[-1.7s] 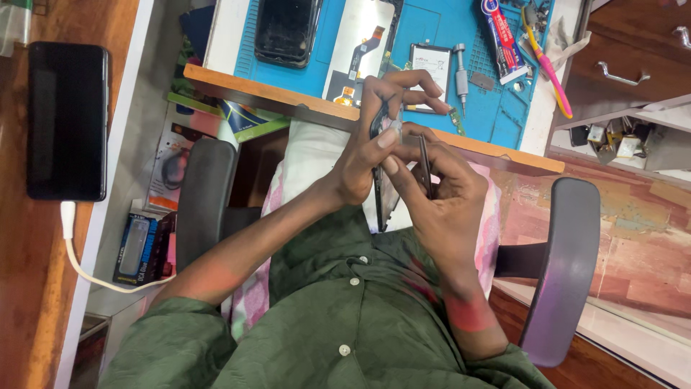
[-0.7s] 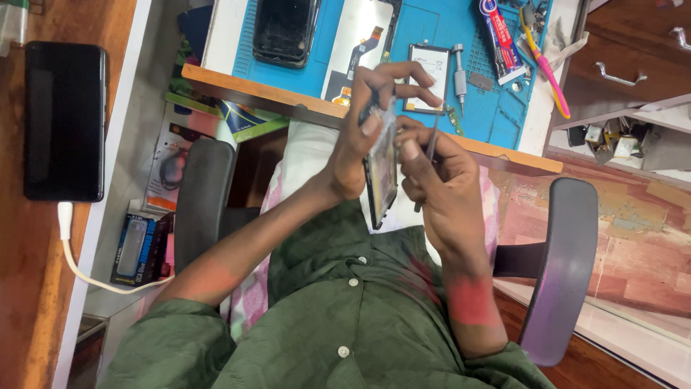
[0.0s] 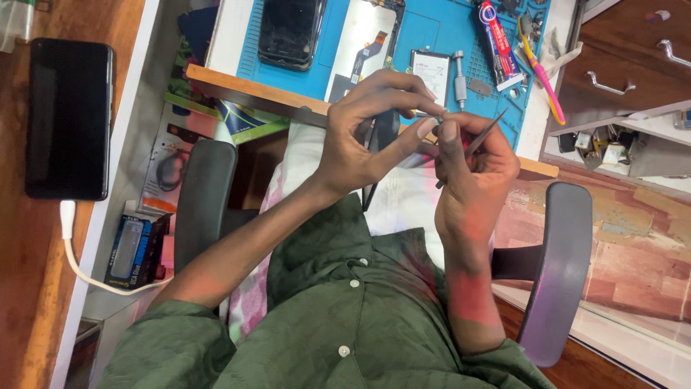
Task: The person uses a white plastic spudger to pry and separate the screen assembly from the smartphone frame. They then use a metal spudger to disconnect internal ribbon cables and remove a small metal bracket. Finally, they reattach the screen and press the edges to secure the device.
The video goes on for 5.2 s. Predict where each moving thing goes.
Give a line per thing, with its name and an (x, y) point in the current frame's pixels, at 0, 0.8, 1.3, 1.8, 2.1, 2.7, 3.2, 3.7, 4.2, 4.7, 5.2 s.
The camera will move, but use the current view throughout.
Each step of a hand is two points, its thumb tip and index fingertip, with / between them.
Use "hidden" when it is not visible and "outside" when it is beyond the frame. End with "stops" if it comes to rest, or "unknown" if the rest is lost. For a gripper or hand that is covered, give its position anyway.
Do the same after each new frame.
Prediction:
smartphone mid-frame with yellow adhesive: (378, 138) (380, 136) (382, 140) (381, 139) (375, 161) (356, 136) (358, 129) (356, 131) (363, 139) (359, 141) (367, 133)
metal tweezers: (477, 142) (480, 151) (474, 162) (474, 156) (460, 140) (443, 62) (490, 73) (571, 74) (573, 99) (570, 88) (518, 80)
left hand: (424, 129)/(432, 113) (423, 135)/(425, 118) (421, 137)/(422, 121) (424, 135)/(423, 118) (414, 112)/(412, 108) (338, 47)/(355, 57) (326, 45)/(358, 50) (324, 40)/(370, 36) (326, 43)/(385, 45) (329, 47)/(386, 53) (325, 39)/(383, 54)
right hand: (451, 124)/(446, 123) (440, 133)/(440, 126) (434, 137)/(440, 133) (437, 134)/(439, 131) (430, 123)/(432, 112) (441, 64)/(441, 54) (480, 64)/(486, 52) (553, 64)/(561, 58) (553, 100)/(560, 102) (546, 94)/(554, 88) (496, 82)/(507, 70)

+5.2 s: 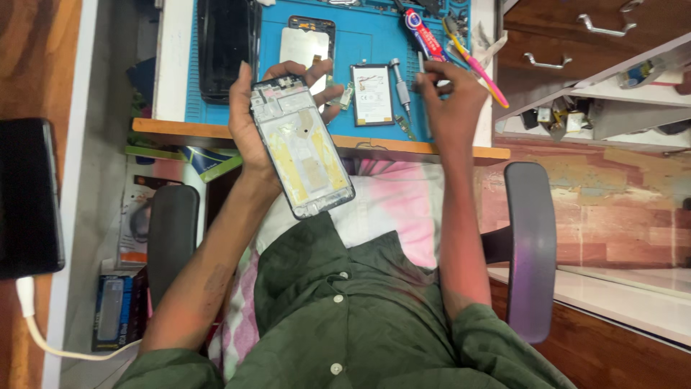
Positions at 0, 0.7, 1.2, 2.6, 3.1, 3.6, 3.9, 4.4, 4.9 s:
smartphone mid-frame with yellow adhesive: (301, 147) (288, 139) (299, 145) (313, 157) (314, 158) (310, 168) (313, 154) (324, 156) (326, 166)
metal tweezers: (422, 73) (397, 82) (397, 82) (397, 82) (405, 78) (418, 108) (337, 140) (314, 131) (325, 139)
left hand: (239, 67)/(298, 71) (205, 63)/(271, 72) (227, 59)/(318, 57) (251, 63)/(325, 86) (264, 75)/(340, 87) (267, 76)/(352, 86) (269, 85)/(343, 71) (270, 80)/(347, 70) (278, 77)/(357, 100)
right hand: (420, 76)/(428, 63) (430, 82)/(427, 65) (422, 76)/(429, 72) (404, 91)/(409, 85) (416, 90)/(424, 85) (426, 84)/(436, 86) (371, 128)/(375, 118) (343, 130)/(346, 122) (363, 138)/(367, 119)

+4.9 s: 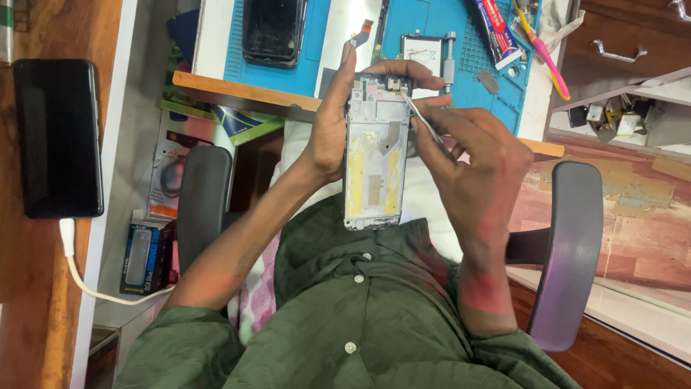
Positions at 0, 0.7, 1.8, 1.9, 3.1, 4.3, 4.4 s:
metal tweezers: (425, 122) (418, 106) (419, 105) (421, 106) (417, 87) (454, 101) (450, 98)
left hand: (341, 49)/(420, 83) (345, 50)/(416, 86) (356, 52)/(430, 75) (361, 51)/(436, 77) (360, 31)/(437, 64) (356, 53)/(437, 76) (353, 52)/(432, 73)
right hand: (420, 125)/(429, 105) (419, 111)/(421, 96) (433, 111)/(434, 99) (434, 110)/(435, 96) (449, 107)/(449, 88) (440, 115)/(443, 99) (440, 113)/(444, 98)

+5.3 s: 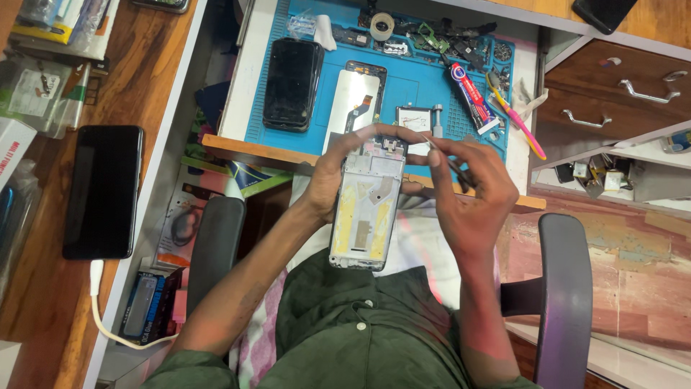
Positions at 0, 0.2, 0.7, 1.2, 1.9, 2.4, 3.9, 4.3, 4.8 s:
metal tweezers: (448, 161) (438, 156) (422, 161) (435, 163) (455, 189) (457, 208) (429, 173) (432, 170) (405, 172)
left hand: (359, 126)/(413, 137) (358, 123)/(409, 139) (366, 127)/(414, 131) (364, 121)/(419, 130) (361, 123)/(407, 136) (361, 125)/(402, 138) (344, 108)/(416, 130) (349, 120)/(417, 134) (357, 129)/(407, 124)
right hand: (427, 154)/(438, 137) (398, 169)/(420, 144) (413, 153)/(412, 139) (411, 148)/(411, 144) (457, 185)/(452, 169) (456, 210)/(445, 191) (412, 166)/(421, 157) (414, 164)/(422, 150) (397, 172)/(404, 164)

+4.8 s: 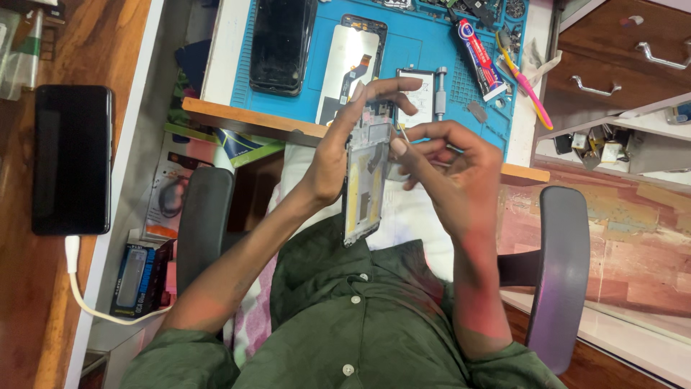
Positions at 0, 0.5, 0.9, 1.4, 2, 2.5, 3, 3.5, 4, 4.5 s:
smartphone mid-frame with yellow adhesive: (369, 173) (367, 178) (369, 183) (372, 183) (376, 172) (377, 172) (381, 176) (381, 176) (372, 174) (378, 187)
metal tweezers: (408, 146) (406, 179) (409, 177) (406, 194) (390, 194) (395, 134) (439, 158) (451, 151) (468, 189) (460, 184)
left hand: (356, 95)/(413, 91) (359, 101)/(416, 96) (369, 117)/(416, 104) (369, 150)/(411, 93) (348, 156)/(401, 92) (339, 147)/(400, 94) (349, 146)/(407, 96) (330, 113)/(399, 84) (306, 97)/(396, 74) (340, 127)/(420, 100)
right hand: (399, 145)/(407, 137) (391, 142)/(394, 135) (395, 142)/(393, 137) (387, 151)/(390, 145) (378, 155)/(384, 145) (386, 147)/(398, 134) (392, 135)/(404, 124) (404, 131)/(411, 116) (410, 178)/(426, 146) (382, 162)/(396, 126)

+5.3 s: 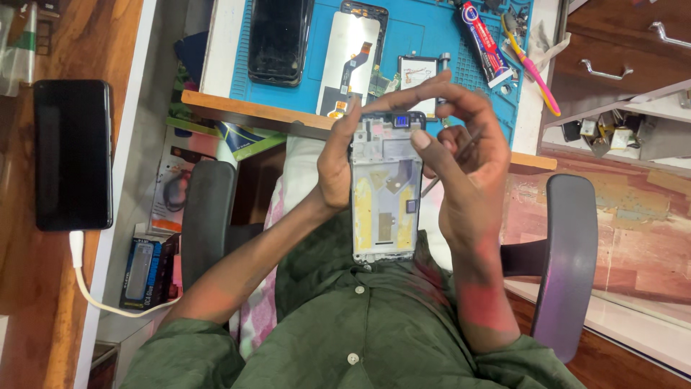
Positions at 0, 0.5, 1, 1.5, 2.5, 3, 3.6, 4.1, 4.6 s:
smartphone mid-frame with yellow adhesive: (387, 187) (389, 192) (388, 184) (375, 164) (345, 129) (348, 129) (352, 131) (354, 141) (355, 145)
metal tweezers: (448, 165) (448, 134) (431, 192) (458, 179) (446, 101) (441, 105) (485, 118) (425, 166) (403, 179)
small rectangular speaker module: (411, 205) (410, 207) (409, 203) (401, 173) (428, 97) (419, 96) (416, 89) stops
left hand: (347, 101)/(430, 96) (364, 125)/(444, 107) (355, 98)/(435, 93) (329, 77)/(403, 59) (288, 49)/(345, 46) (291, 49)/(351, 52) (300, 49)/(365, 48) (304, 53)/(381, 52) (304, 60)/(380, 67)
right hand: (415, 141)/(443, 94) (411, 139)/(421, 105) (425, 143)/(443, 101) (402, 187)/(407, 163) (431, 100)/(433, 91) (422, 95)/(425, 88) (452, 82)/(461, 77) (428, 112)/(415, 94) (413, 129)/(384, 136)

